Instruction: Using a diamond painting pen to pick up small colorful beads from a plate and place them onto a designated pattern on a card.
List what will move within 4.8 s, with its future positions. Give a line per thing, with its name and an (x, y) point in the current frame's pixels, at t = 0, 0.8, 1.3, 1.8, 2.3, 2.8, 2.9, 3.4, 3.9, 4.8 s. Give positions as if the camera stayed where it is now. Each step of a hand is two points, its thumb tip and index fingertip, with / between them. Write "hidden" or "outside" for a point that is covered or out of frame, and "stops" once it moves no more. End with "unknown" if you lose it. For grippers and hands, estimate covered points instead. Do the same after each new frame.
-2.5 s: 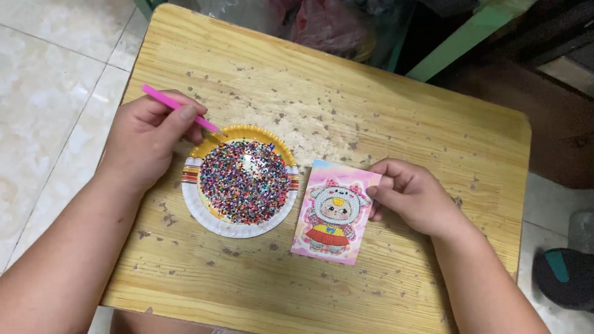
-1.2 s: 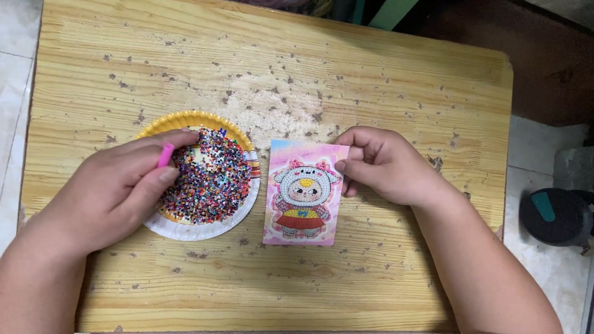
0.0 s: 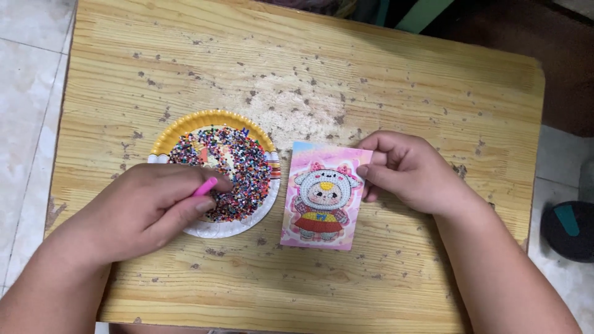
pink diamond painting pen: (203, 189) (207, 168) (213, 167) (219, 179) (216, 186) (193, 173) (182, 165) (143, 147) (141, 141) (205, 155)
left hand: (207, 202)/(225, 188) (213, 181)/(222, 166) (220, 179)/(221, 170) (223, 190)/(234, 177) (222, 197)/(230, 188) (205, 180)/(216, 175) (198, 169)/(212, 169) (183, 156)/(193, 149) (149, 128)/(172, 146) (209, 174)/(217, 162)

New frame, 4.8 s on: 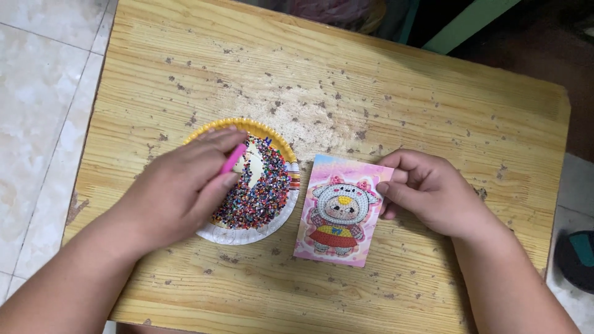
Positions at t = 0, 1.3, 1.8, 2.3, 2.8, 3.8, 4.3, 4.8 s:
pink diamond painting pen: (231, 161) (260, 179) (260, 168) (244, 176) (222, 194) (255, 258) (221, 227) (224, 218)
paper plate of colorful beads: (237, 181) (237, 181) (237, 181) (237, 181) (237, 181) (236, 180) (245, 147) (248, 146)
left hand: (234, 179)/(241, 167) (258, 193)/(271, 176) (253, 187)/(265, 156) (220, 174)/(250, 167) (202, 190)/(247, 170) (263, 237)/(248, 232) (217, 219)/(211, 211) (201, 211)/(212, 204)

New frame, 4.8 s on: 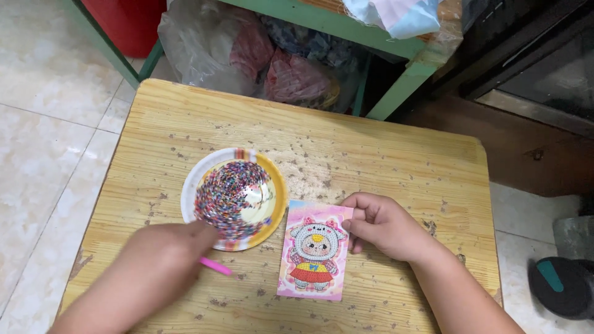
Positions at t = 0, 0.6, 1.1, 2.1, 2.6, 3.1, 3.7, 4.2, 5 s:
pink diamond painting pen: (213, 265) (166, 211) (172, 209) (195, 229) (201, 230) (199, 222) (179, 217) (182, 222) (170, 215)
paper plate of colorful beads: (234, 199) (225, 212) (222, 225) stops
left hand: (192, 260)/(202, 253) (170, 212)/(168, 188) (178, 210)/(193, 200) (222, 238)/(238, 254) (227, 237)/(243, 250) (227, 229)/(245, 236) (211, 215)/(230, 216) (197, 245)/(221, 235) (188, 237)/(205, 222)

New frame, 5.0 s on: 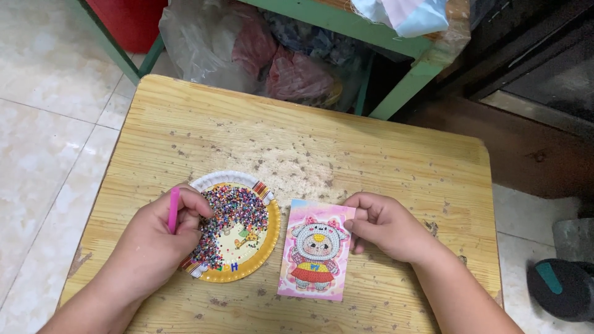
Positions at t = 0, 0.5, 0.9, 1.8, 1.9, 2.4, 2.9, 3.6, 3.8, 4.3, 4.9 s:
pink diamond painting pen: (174, 212) (174, 214) (160, 205) (146, 192) (144, 191) (154, 192) (186, 236) (185, 241) (180, 232) outside outside
pink cartoon pattern card: (316, 250) (316, 250) (318, 248) (319, 247) (319, 247) (316, 258) (315, 265) (315, 265) (315, 265) (315, 265) (320, 260)
left hand: (191, 235)/(209, 220) (193, 234)/(209, 213) (200, 232)/(199, 199) (195, 217)/(181, 207) (195, 216)/(178, 207) (197, 219)/(189, 201) (227, 241)/(221, 242) (210, 237)/(215, 240) (204, 229)/(210, 230) (266, 332)/(281, 302) (281, 323)/(284, 279)
right hand: (344, 223)/(341, 221) (343, 224)/(340, 221) (346, 224)/(339, 219) (347, 223)/(341, 219) (347, 223)/(341, 219) (350, 229)/(340, 220) (256, 246)/(245, 225) (227, 227)/(231, 230) (238, 231)/(238, 240) (360, 249)/(366, 220) (355, 246)/(357, 242)

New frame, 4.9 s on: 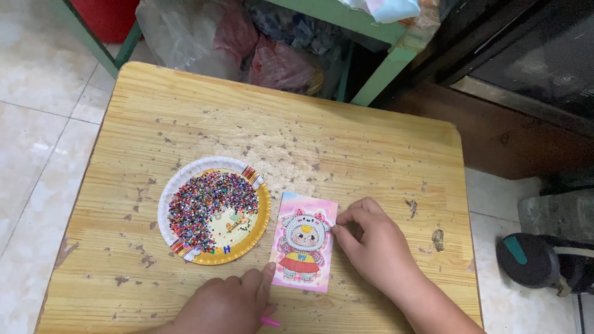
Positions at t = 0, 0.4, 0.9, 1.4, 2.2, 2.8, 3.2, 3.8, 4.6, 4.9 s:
pink diamond painting pen: (268, 321) (268, 322) (265, 319) (264, 319) (265, 310) (266, 302) (157, 269) (221, 208) (228, 200) (231, 202)
pink cartoon pattern card: (303, 242) (301, 243) (304, 244) (305, 246) (309, 253) (300, 236) (301, 229) (299, 224) (296, 229) (296, 228)
left hand: (268, 307)/(270, 265) (268, 304)/(269, 265) (270, 300)/(273, 263) (272, 297)/(272, 264) (274, 290)/(267, 263) (276, 283)/(263, 260) (175, 243)/(210, 233) (235, 214)/(240, 208) stops
right hand: (336, 228)/(338, 224) (333, 222)/(335, 209) (330, 205)/(336, 212) (332, 203)/(336, 208) (343, 208)/(329, 199) (326, 206)/(313, 210) (331, 199)/(329, 219) (331, 199)/(336, 219) stops

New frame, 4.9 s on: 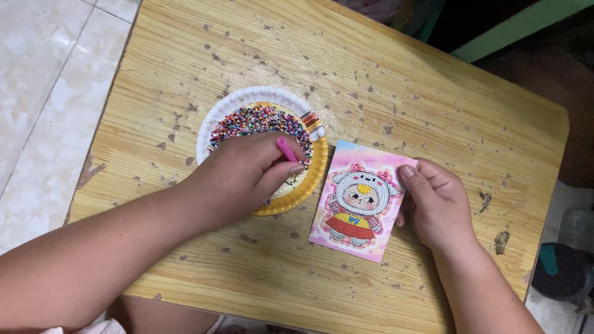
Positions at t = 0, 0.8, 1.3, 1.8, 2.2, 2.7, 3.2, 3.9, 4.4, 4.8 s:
pink diamond painting pen: (289, 152) (324, 182) (341, 198) (343, 198) (343, 198) (346, 191) (283, 124) (294, 144) (268, 92) (264, 84)
left hand: (297, 167)/(298, 164) (337, 193)/(340, 188) (356, 202)/(358, 193) (357, 199)/(357, 194) (354, 199)/(355, 194) (356, 191)/(353, 189) (295, 155)/(294, 152) (298, 164)/(295, 167) (276, 115)/(275, 125) (274, 106)/(273, 113)
right hand: (401, 170)/(402, 192) (388, 173)/(380, 174) (389, 174)/(383, 177) (389, 174)/(382, 175) (389, 173)/(381, 173) (389, 174)/(380, 174) (391, 176)/(386, 176) (393, 175)/(388, 178) (396, 173)/(391, 178) (397, 173)/(391, 175)

